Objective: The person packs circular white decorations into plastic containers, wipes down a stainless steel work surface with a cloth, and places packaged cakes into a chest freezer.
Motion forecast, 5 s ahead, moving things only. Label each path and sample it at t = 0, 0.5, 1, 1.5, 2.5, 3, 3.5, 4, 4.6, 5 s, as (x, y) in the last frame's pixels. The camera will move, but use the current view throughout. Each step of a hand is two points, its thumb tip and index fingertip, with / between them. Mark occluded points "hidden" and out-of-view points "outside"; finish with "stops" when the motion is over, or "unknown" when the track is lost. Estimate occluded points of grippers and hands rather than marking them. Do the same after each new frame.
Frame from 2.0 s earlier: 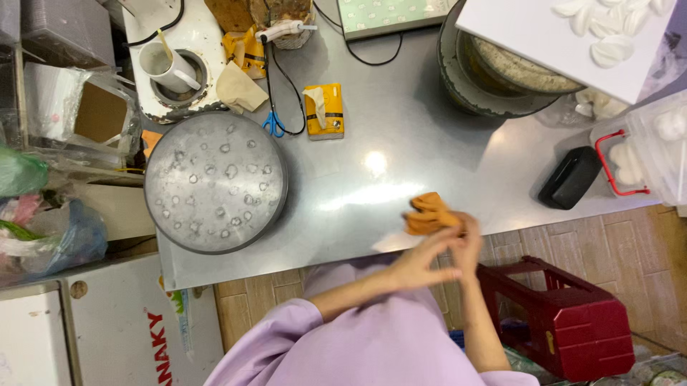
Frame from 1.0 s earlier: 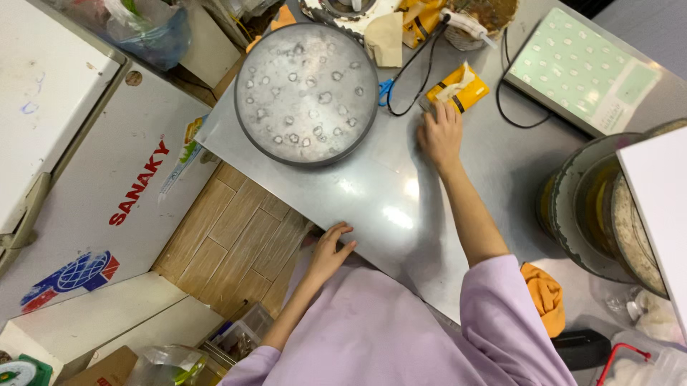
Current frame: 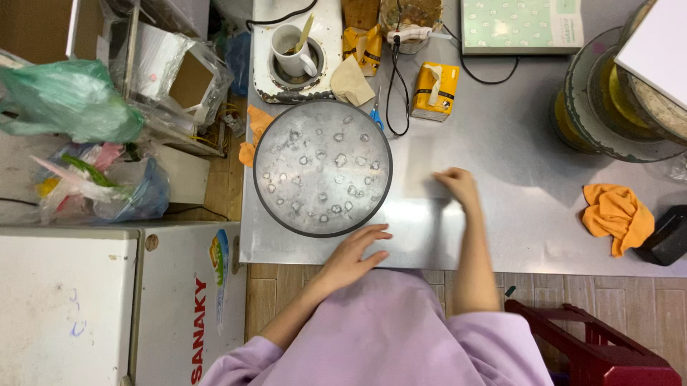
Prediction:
clear plastic scraper sheet: (422, 166) (540, 137) stops
round metal cake turntable: (322, 168) (311, 165) (300, 199) (312, 187) (328, 263) stops
blue-handled scissors: (376, 114) (376, 114) (353, 102) (371, 143) outside outside outside outside outside hidden
left hand: (386, 254)/(388, 237) (324, 219)/(350, 199) (304, 266)/(327, 264) (306, 247)/(328, 246) (583, 355)/(578, 354) outside outside outside outside outside
right hand: (435, 176)/(440, 180) (433, 155)/(438, 148) (351, 115)/(362, 108) (371, 152)/(379, 143) outside outside outside outside outside outside

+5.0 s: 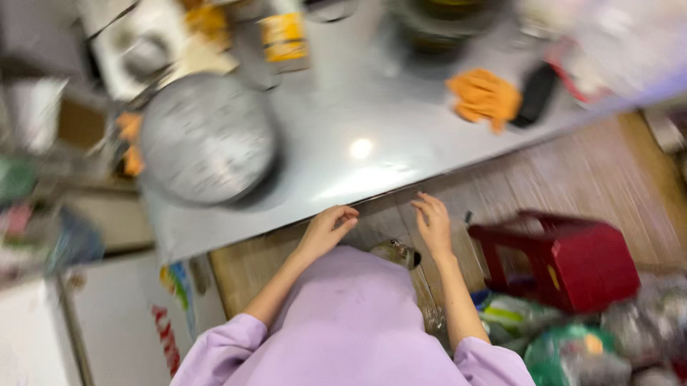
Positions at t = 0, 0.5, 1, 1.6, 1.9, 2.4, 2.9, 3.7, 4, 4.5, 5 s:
left hand: (355, 222)/(355, 214) (228, 242)/(229, 236) (178, 294)/(175, 291) outside outside outside outside outside outside outside outside
right hand: (416, 211)/(412, 203) (264, 189)/(254, 187) (151, 266)/(147, 269) outside outside outside outside outside outside outside outside

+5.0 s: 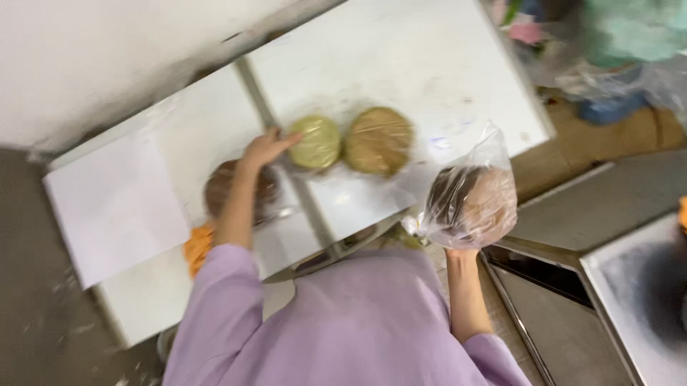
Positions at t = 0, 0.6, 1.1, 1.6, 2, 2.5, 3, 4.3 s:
small wrapped green cake: (315, 143) (683, 205) outside outside outside hidden hidden hidden
small wrapped chocolate cake: (470, 206) (605, 297) hidden hidden hidden hidden hidden hidden
left hand: (300, 137)/(276, 130) (621, 228)/(686, 228) outside outside outside outside outside outside
right hand: (487, 206)/(480, 186) (649, 344)/(597, 288) unknown

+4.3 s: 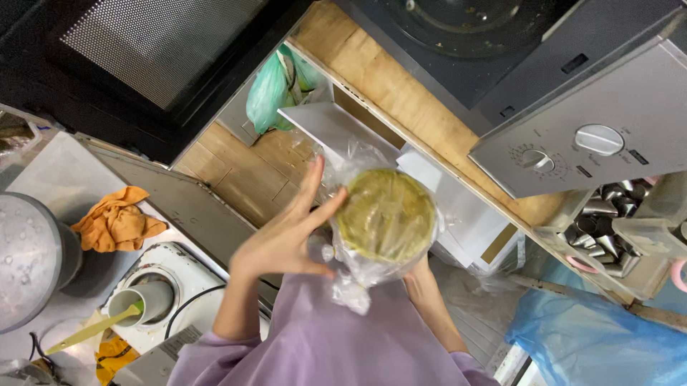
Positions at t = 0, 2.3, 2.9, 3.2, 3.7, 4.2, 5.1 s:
microwave door: (140, 59) (140, 59) (195, 109) (381, 20) (459, 15) stops
microwave timer knob: (538, 162) (538, 162) (538, 162) (538, 162) (583, 45) (594, 52) (591, 63)

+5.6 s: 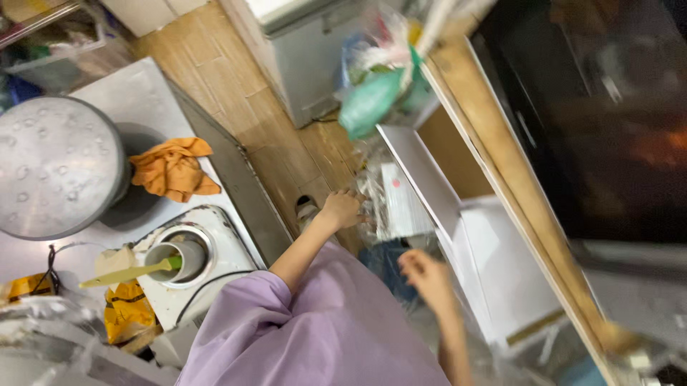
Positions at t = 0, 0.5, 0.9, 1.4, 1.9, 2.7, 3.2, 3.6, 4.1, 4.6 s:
large wrapped green-tan cake: (250, 26) (250, 26) (250, 26) (250, 26) (232, 16) outside outside stops
white chest freezer lid: (290, 11) (290, 11) (290, 11) (290, 11) (290, 11) (290, 11) (244, 23) outside outside outside
left hand: (368, 221)/(362, 199) (251, 215)/(237, 199) (203, 207)/(198, 193) (170, 62)/(160, 47) outside/(208, 1) outside outside (91, 45)/(92, 32) (96, 38)/(90, 13) (112, 41)/(101, 15)
right hand: (405, 261)/(402, 259) (274, 262)/(275, 255) (213, 221)/(213, 215) (134, 123)/(139, 118) (174, 98)/(182, 98) (145, 54)/(157, 46) (154, 52)/(173, 50) unknown

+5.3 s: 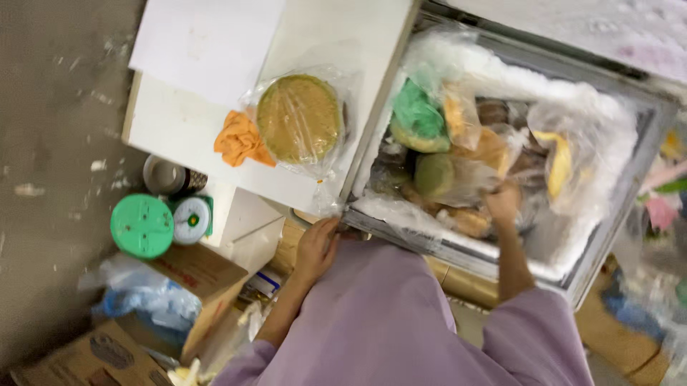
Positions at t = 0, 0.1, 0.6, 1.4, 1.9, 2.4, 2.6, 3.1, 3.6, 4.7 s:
small wrapped green-tan cake: (434, 175) (466, 181) (487, 214) (433, 215) (440, 271) (372, 299) (413, 242) outside outside outside
frosty bagged dark brown cake: hidden hidden hidden (333, 179) (333, 179) (333, 179) (333, 179) (333, 179) (333, 179) (394, 175)
left hand: (337, 235)/(335, 217) (355, 228)/(358, 212) (398, 201)/(385, 187) (426, 207)/(418, 200) (401, 254)/(417, 262) (367, 238)/(396, 190) (320, 221)/(382, 190) outside (167, 74)/(140, 35) (180, 192)/(180, 184)
right hand: (479, 188)/(488, 184) (522, 198)/(530, 192) (506, 339)/(534, 332) (437, 366)/(444, 351) (481, 261)/(455, 225) (394, 278)/(392, 234) (431, 229)/(448, 208) (433, 218)/(433, 205) (355, 178)/(358, 172) (449, 186)/(452, 185)

